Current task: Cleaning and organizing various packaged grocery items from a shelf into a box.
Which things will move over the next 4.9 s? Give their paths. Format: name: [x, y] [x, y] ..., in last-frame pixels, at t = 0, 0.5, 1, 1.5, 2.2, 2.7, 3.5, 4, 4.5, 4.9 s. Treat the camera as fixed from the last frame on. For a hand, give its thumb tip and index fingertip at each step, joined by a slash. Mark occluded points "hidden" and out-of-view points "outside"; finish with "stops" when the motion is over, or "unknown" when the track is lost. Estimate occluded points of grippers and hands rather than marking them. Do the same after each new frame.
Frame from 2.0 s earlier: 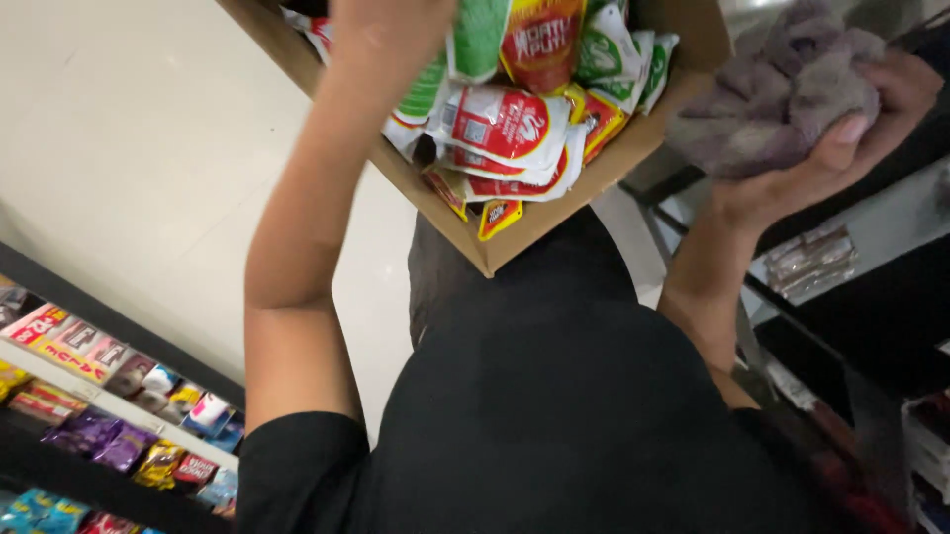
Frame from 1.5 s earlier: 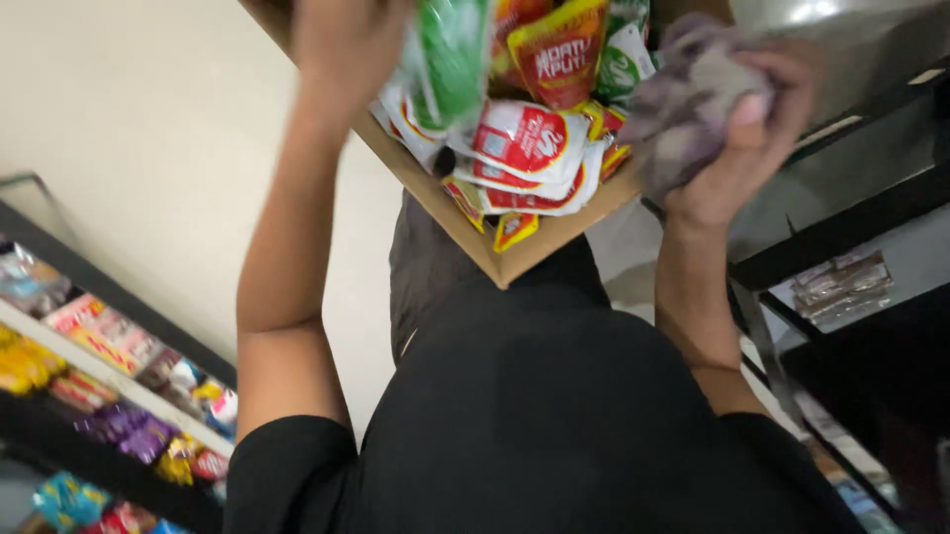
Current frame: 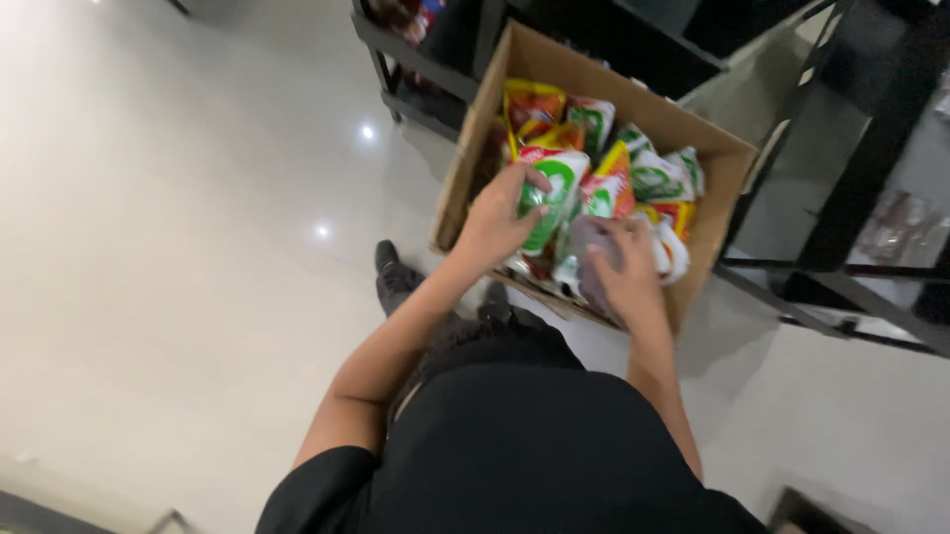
purple-grey cleaning cloth: [597, 260] [491, 164] [374, 81] outside outside outside outside outside outside outside
green and white vinegar pouch: [548, 196] [605, 241] stops
left hand: [545, 210]/[540, 185] [482, 200]/[491, 167] [349, 113]/[343, 64] outside outside outside outside outside outside outside
right hand: [593, 250]/[600, 223] [486, 161]/[507, 130] [367, 84]/[391, 53] outside outside outside outside outside outside outside

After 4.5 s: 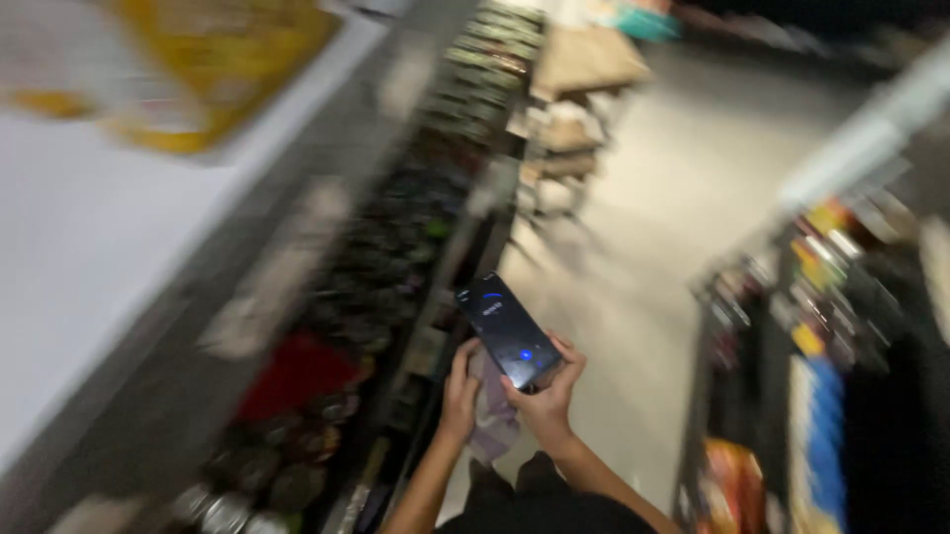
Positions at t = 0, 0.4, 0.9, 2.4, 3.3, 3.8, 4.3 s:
purple-grey cleaning cloth: [491, 408] outside hidden hidden outside outside outside
black smartphone: [508, 331] outside hidden hidden outside outside outside
left hand: [480, 371]/[477, 342] outside unknown
right hand: [504, 374]/[559, 344] outside unknown

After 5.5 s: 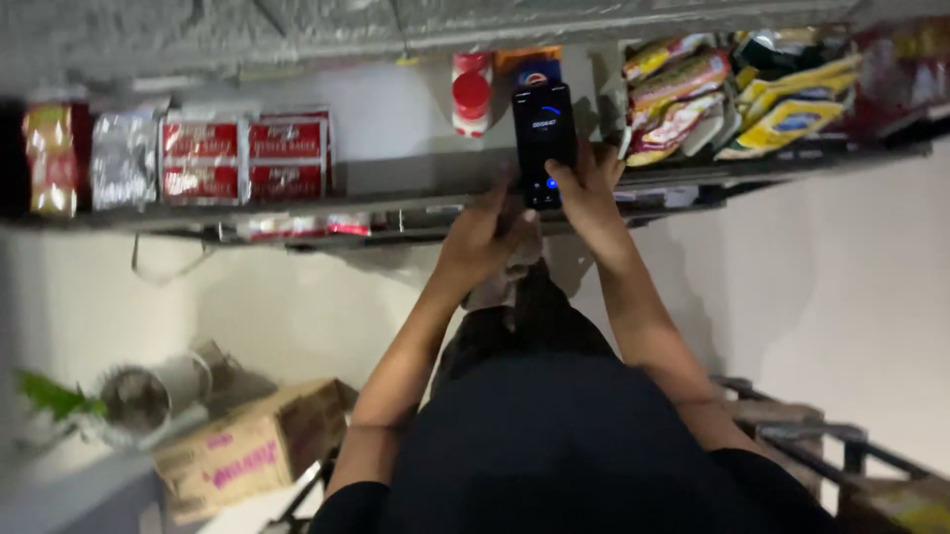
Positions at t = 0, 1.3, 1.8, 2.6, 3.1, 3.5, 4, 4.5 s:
purple-grey cleaning cloth: [505, 264] outside outside outside outside outside outside hidden
left hand: [530, 221]/[510, 168] outside outside outside outside outside outside outside
right hand: [551, 168]/[573, 137] outside outside outside outside outside outside outside

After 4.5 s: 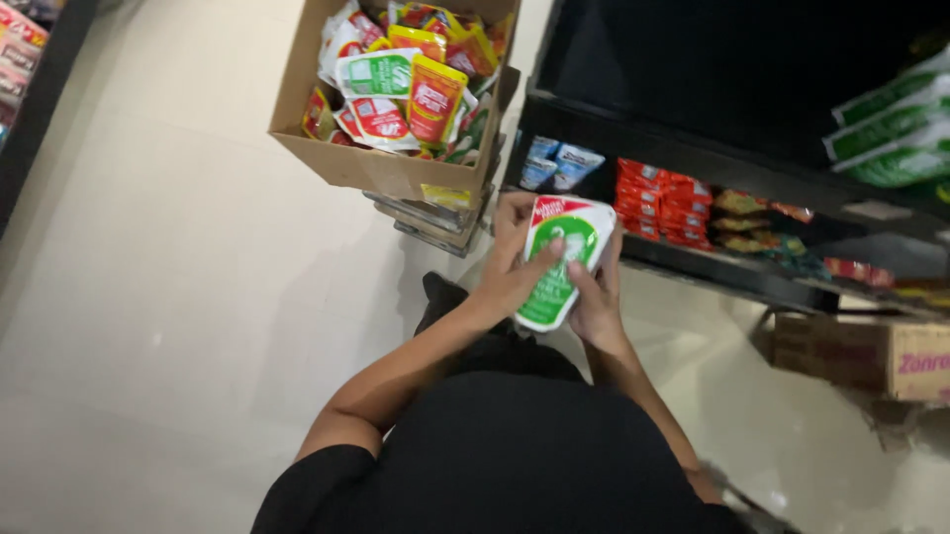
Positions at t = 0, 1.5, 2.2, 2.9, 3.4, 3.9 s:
purple-grey cleaning cloth: hidden [701, 219] [833, 246] [690, 204] [488, 103] [430, 55]
green and white vinegar pouch: [561, 261] [727, 158] [847, 138] [864, 151] stops
green and white vinegar pouch: [377, 74] [377, 74] [377, 74] [377, 74] [377, 74] [410, 89]
left hand: [562, 245]/[560, 222] [719, 154]/[749, 165] [847, 132]/[837, 108] [652, 194]/[649, 183] [416, 124]/[402, 101] [382, 80]/[382, 75]
right hand: [583, 261]/[600, 214] [715, 209]/[744, 189] [866, 226]/[877, 210] [716, 183]/[718, 166] [502, 86]/[512, 62] [447, 29]/[457, 14]

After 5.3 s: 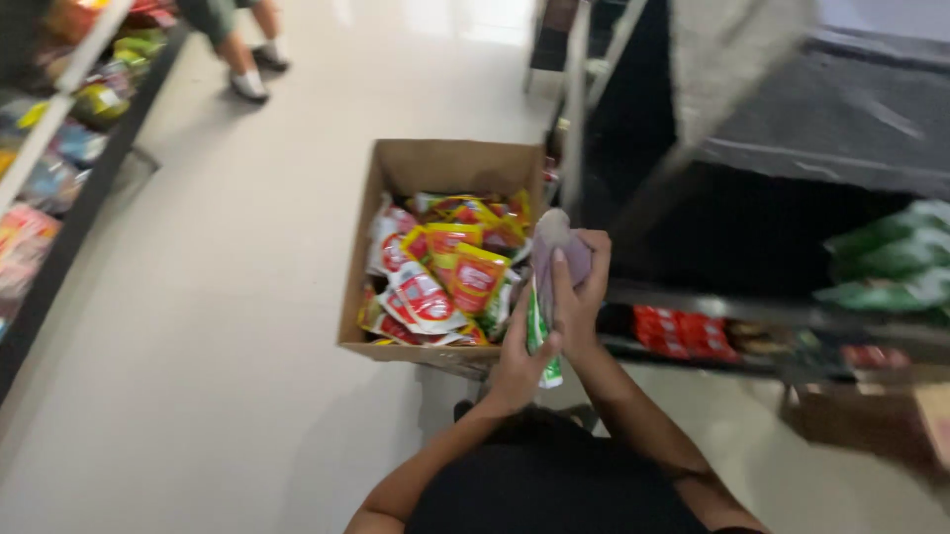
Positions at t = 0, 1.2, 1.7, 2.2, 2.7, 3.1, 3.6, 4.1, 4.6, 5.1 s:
purple-grey cleaning cloth: [558, 255] [864, 405] [816, 416] [822, 430] [800, 420] [864, 343] [852, 394] [876, 358] [860, 353] [685, 333]
green and white vinegar pouch: [542, 329] [824, 348] [819, 328] [838, 348] [824, 348] [816, 363] [795, 301] [843, 252] [854, 248] [864, 265]
left hand: [546, 328]/[527, 278] [826, 341]/[817, 328] [813, 334]/[817, 298] [852, 361]/[834, 299] [851, 346]/[824, 294] [808, 334]/[799, 306] [824, 295]/[801, 273] [853, 252]/[845, 249] [840, 247]/[819, 228] [673, 327]/[660, 317]
right hand: [552, 271]/[567, 251] [857, 404]/[885, 362] [822, 411]/[830, 370] [821, 426]/[847, 395] [800, 409]/[814, 374] [852, 350]/[893, 327] [846, 391]/[861, 359] [875, 346]/[893, 316] [860, 344]/[885, 323] [693, 321]/[704, 299]

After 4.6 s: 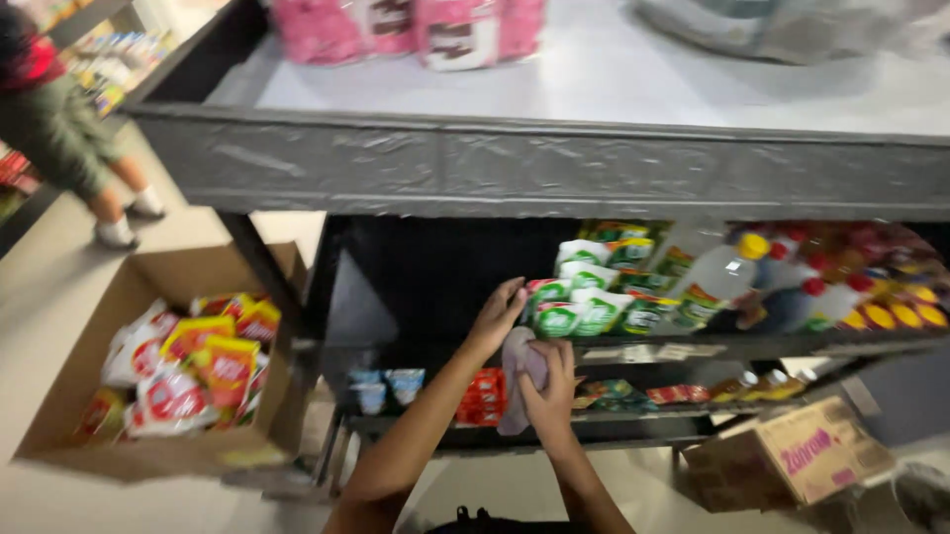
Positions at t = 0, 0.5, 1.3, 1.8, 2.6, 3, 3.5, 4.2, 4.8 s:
purple-grey cleaning cloth: [521, 375] [375, 385] [261, 361] [258, 359] [212, 355] [143, 349] [197, 341] [365, 403] [529, 409]
green and white vinegar pouch: hidden hidden [260, 375] [192, 353] [144, 369] [134, 376] [219, 423] [343, 396] [493, 379]
left hand: [520, 291]/[519, 281] [330, 376]/[326, 370] [264, 406]/[246, 400] [172, 367]/[182, 353] [152, 369]/[140, 358] [108, 348]/[167, 319] [187, 369]/[247, 356] [345, 369]/[365, 344] [484, 346]/[484, 334]
right hand: [521, 368]/[530, 344] [380, 372]/[388, 350] [259, 378]/[263, 358] [243, 377]/[270, 347] [219, 357]/[219, 327] [149, 376]/[148, 335] [190, 361]/[200, 325] [365, 403]/[380, 373] [531, 428]/[543, 380]

